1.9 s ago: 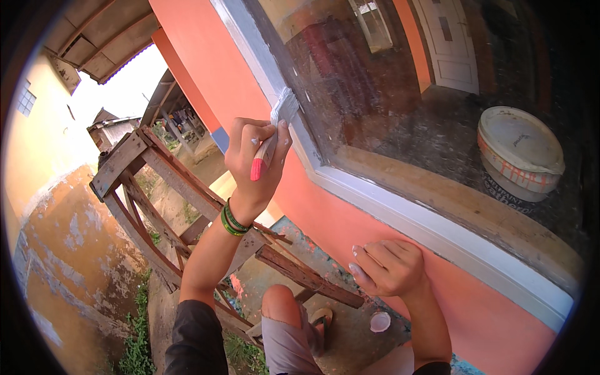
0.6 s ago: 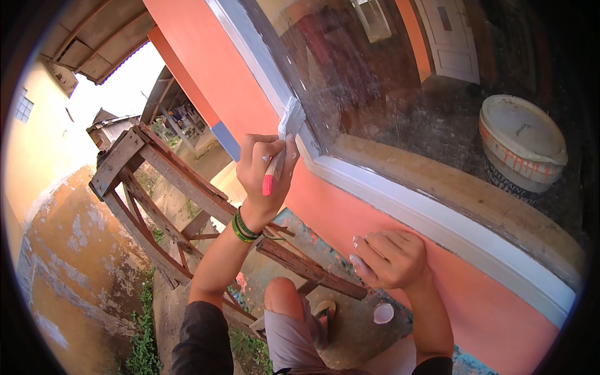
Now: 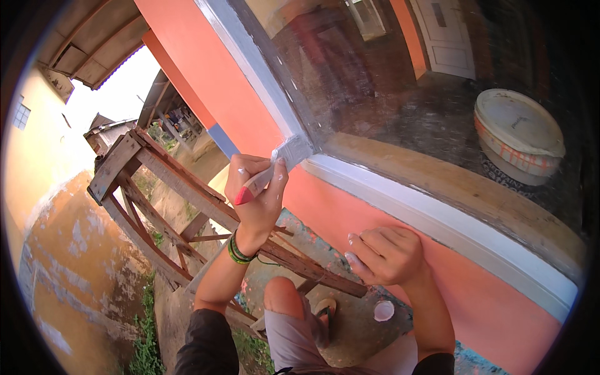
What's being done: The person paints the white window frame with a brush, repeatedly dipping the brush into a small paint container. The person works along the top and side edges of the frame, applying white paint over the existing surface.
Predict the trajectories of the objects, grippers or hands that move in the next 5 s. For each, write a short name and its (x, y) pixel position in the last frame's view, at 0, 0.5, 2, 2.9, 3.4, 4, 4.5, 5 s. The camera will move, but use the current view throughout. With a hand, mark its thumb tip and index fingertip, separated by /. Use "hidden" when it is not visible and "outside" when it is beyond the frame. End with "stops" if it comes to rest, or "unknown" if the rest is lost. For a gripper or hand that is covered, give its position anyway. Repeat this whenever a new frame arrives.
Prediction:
paintbrush with red-tipped wooden handle: (275, 167) (242, 146) (265, 114) (278, 141) (240, 170) (278, 177) (281, 179) (279, 175)
left hand: (280, 159)/(267, 165) (248, 143)/(235, 139) (284, 113)/(272, 120) (291, 140)/(283, 139) (243, 173)/(234, 165) (284, 183)/(276, 180) (285, 187)/(278, 184) (284, 181)/(276, 181)

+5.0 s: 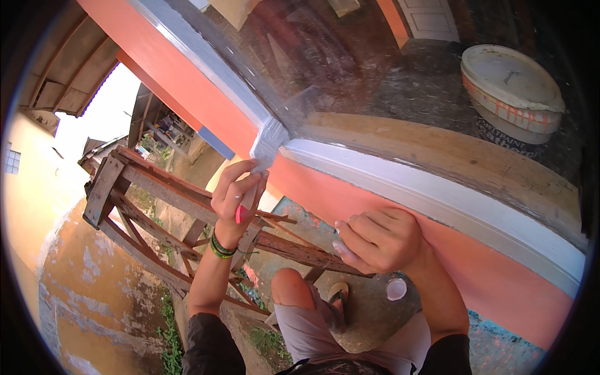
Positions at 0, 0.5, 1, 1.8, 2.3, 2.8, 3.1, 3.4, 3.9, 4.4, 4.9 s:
paintbrush with red-tipped wooden handle: (258, 168) (262, 169) (254, 157) (253, 154) (249, 149) (240, 138) (273, 165) (252, 149) (277, 172) (277, 173) (235, 135)
left hand: (265, 173)/(255, 176) (268, 175)/(259, 179) (261, 161)/(254, 167) (261, 157)/(254, 162) (258, 152)/(252, 155) (250, 142)/(243, 145) (279, 169)/(273, 172) (262, 154)/(254, 157) (282, 176)/(277, 179) (282, 177)/(277, 182) (249, 139)/(239, 140)

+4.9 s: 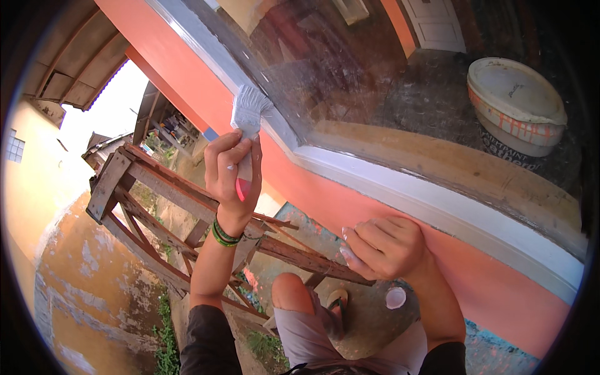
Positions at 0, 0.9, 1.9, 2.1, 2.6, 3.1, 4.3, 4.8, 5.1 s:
paintbrush with red-tipped wooden handle: (246, 139) (264, 154) (229, 109) (256, 138) (237, 115) (288, 175) (230, 117) (184, 72) (221, 103)
left hand: (259, 143)/(249, 144) (272, 155)/(262, 158) (240, 107)/(228, 106) (267, 141)/(259, 141) (250, 120)/(239, 120) (295, 182)/(288, 180) (238, 116)/(226, 117) (197, 70)/(183, 72) (229, 105)/(217, 106)

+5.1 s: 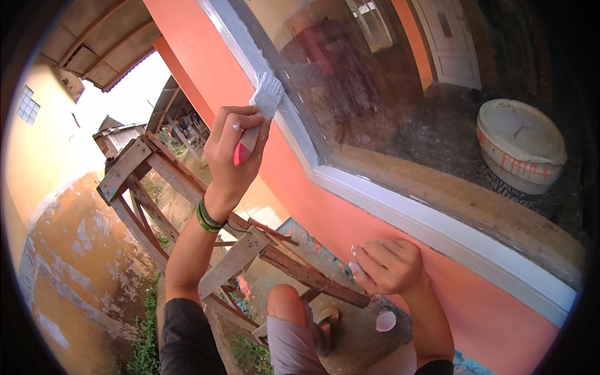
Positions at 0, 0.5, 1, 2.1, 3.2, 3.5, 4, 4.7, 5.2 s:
paintbrush with red-tipped wooden handle: (258, 114) (237, 84) (238, 80) (242, 73) (227, 55) (253, 93) (293, 171) (206, 9) (201, 16)
left hand: (264, 118)/(254, 116) (248, 85)/(235, 83) (251, 80)/(237, 78) (253, 70)/(240, 67) (243, 52)/(229, 50) (265, 90)/(251, 89) (300, 175)/(292, 172) outside (212, 9)/(201, 8)

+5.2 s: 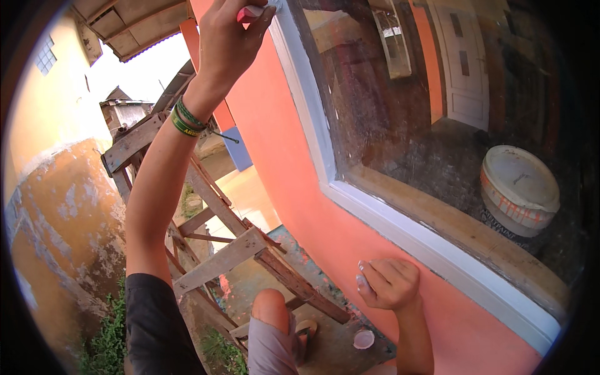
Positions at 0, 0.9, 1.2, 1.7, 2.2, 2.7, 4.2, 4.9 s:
paintbrush with red-tipped wooden handle: (261, 9) (313, 256) (330, 279) (305, 242) (232, 175) (255, 1) outside outside
left hand: (272, 6)/(264, 2) (320, 263)/(308, 248) (331, 278)/(322, 269) (311, 248)/(306, 232) (238, 201)/(246, 149) (192, 35)/(197, 33) outside outside
right hand: (364, 273)/(366, 267) (359, 275)/(364, 258) (320, 288)/(337, 269) (297, 250)/(314, 234) (236, 160)/(261, 160) outside outside outside

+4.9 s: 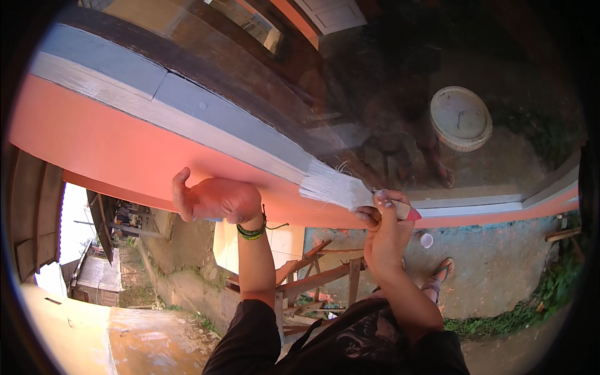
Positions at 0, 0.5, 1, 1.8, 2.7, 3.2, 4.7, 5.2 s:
paintbrush with red-tipped wooden handle: (362, 196) (369, 207) (373, 213) (391, 225) (383, 219) (386, 225) (400, 230) (393, 229)
left hand: (229, 219)/(177, 183) (226, 216)/(178, 182) (218, 217)/(171, 182) (232, 218)/(186, 186) (225, 216)/(182, 185) (220, 215)/(180, 186) stops
right hand: (378, 193)/(377, 193) (381, 205)/(382, 206) (384, 212)/(383, 212) (400, 226)/(401, 224) (393, 218)/(392, 218) (396, 223)/(395, 220) (402, 229)/(402, 229) (390, 228)/(394, 225)

